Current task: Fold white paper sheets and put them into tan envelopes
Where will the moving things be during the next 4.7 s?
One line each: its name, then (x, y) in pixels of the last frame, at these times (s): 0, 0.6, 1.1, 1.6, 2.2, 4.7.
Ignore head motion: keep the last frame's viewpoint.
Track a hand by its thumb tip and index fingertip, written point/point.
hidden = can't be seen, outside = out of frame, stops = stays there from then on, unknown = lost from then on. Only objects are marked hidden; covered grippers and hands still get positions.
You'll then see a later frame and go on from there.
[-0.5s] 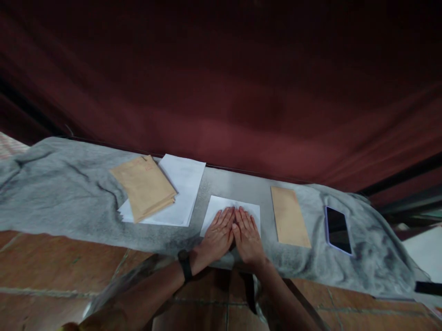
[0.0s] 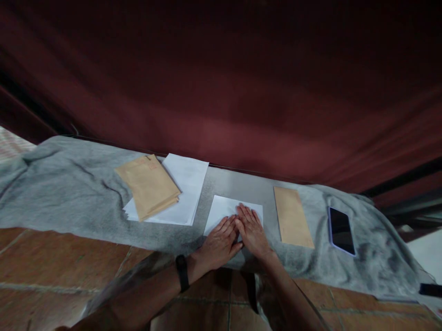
left hand: (242, 246)/(242, 225) (251, 282)/(247, 243) (235, 234)/(238, 216) (234, 228)/(234, 211) (229, 221)/(223, 204) (211, 213)/(218, 199)
right hand: (237, 222)/(236, 208) (237, 216)/(236, 204) (240, 214)/(240, 201) (240, 221)/(241, 207) (252, 220)/(261, 207) (257, 215)/(256, 213)

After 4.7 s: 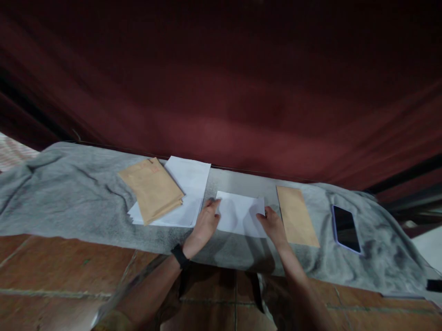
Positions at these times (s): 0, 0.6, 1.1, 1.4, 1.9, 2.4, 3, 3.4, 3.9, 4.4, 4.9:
left hand: (215, 215)/(221, 200) (233, 220)/(237, 206) (232, 222)/(237, 204) (232, 217)/(227, 202) (233, 211)/(230, 196) (234, 209)/(236, 196) (229, 208)/(222, 194) (225, 208)/(216, 196) (237, 229)/(242, 211) (237, 227)/(237, 211) (240, 229)/(236, 212)
right hand: (260, 215)/(260, 212) (252, 210)/(254, 201) (236, 219)/(237, 205) (242, 217)/(247, 204) (249, 210)/(255, 199) (239, 208)/(240, 197) (248, 210)/(255, 198) (253, 212)/(265, 202) (238, 220)/(240, 206) (242, 222)/(248, 207) (254, 223)/(263, 209)

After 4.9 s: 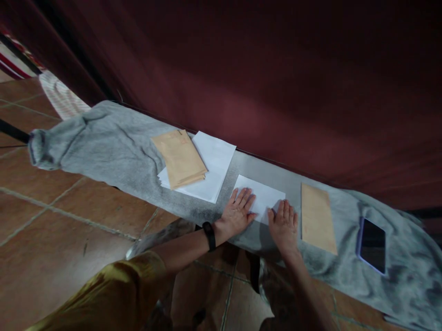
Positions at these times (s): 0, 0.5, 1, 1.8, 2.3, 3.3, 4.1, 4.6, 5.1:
left hand: (256, 215)/(255, 198) (253, 216)/(259, 205) (247, 203)/(242, 188) (245, 187)/(241, 176) unknown
right hand: (271, 212)/(283, 202) (260, 214)/(262, 200) (275, 213)/(283, 202) (269, 198)/(277, 190) (272, 198)/(278, 189) (272, 213)/(260, 202) (274, 206)/(271, 208) (274, 205)/(272, 207) (274, 205)/(277, 196)

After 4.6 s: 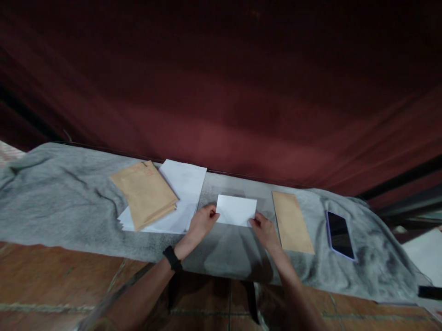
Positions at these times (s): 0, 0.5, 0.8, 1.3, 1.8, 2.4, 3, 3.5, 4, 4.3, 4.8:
left hand: (217, 215)/(218, 216) (217, 214)/(216, 204) (216, 215)/(217, 208) (239, 236)/(241, 218) (228, 226)/(228, 210) (224, 218)/(222, 203) (236, 220)/(241, 206) (230, 213)/(227, 199) (227, 211)/(221, 198) (226, 210)/(220, 196) (232, 224)/(237, 208)
right hand: (252, 221)/(250, 223) (252, 220)/(253, 210) (252, 220)/(252, 212) (238, 219)/(237, 209) (233, 226)/(237, 211) (239, 226)/(247, 212) (234, 209)/(232, 200) (238, 213)/(245, 202) (244, 215)/(252, 203) (246, 214)/(254, 203) (232, 217)/(232, 205)

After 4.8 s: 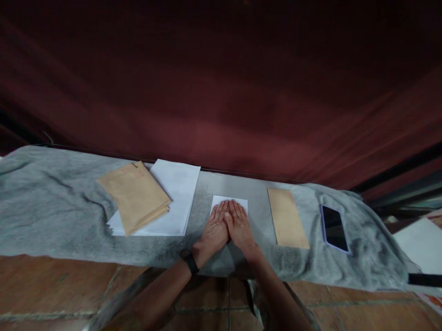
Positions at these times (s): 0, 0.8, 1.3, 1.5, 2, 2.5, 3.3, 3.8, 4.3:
folded white paper sheet: (229, 211) (229, 211) (230, 211) (229, 210) (225, 195) (227, 217) stops
left hand: (228, 223)/(232, 206) (222, 224)/(222, 206) (212, 222)/(224, 215) (215, 219)/(224, 213) (222, 207)/(223, 206) (214, 204)/(212, 201) (214, 209)/(216, 195) (214, 209)/(219, 200) (235, 221)/(229, 204)
right hand: (227, 217)/(228, 204) (244, 213)/(243, 202) (251, 215)/(243, 203) (250, 213)/(245, 202) (244, 206)/(238, 202) (247, 208)/(244, 207) (248, 208)/(244, 201) (225, 221)/(224, 209) (230, 224)/(227, 208)

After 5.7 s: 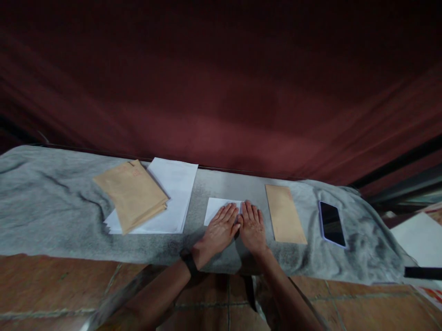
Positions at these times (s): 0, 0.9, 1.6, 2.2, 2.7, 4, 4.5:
left hand: (238, 225)/(239, 210) (224, 216)/(227, 203) (222, 213)/(218, 198) (220, 213)/(211, 197) (225, 218)/(225, 204) (223, 218)/(229, 203) (231, 220)/(229, 203)
right hand: (242, 218)/(242, 205) (226, 216)/(224, 203) (229, 216)/(233, 202) (237, 217)/(241, 203) (243, 216)/(242, 204) (225, 224)/(223, 208) (236, 215)/(237, 201)

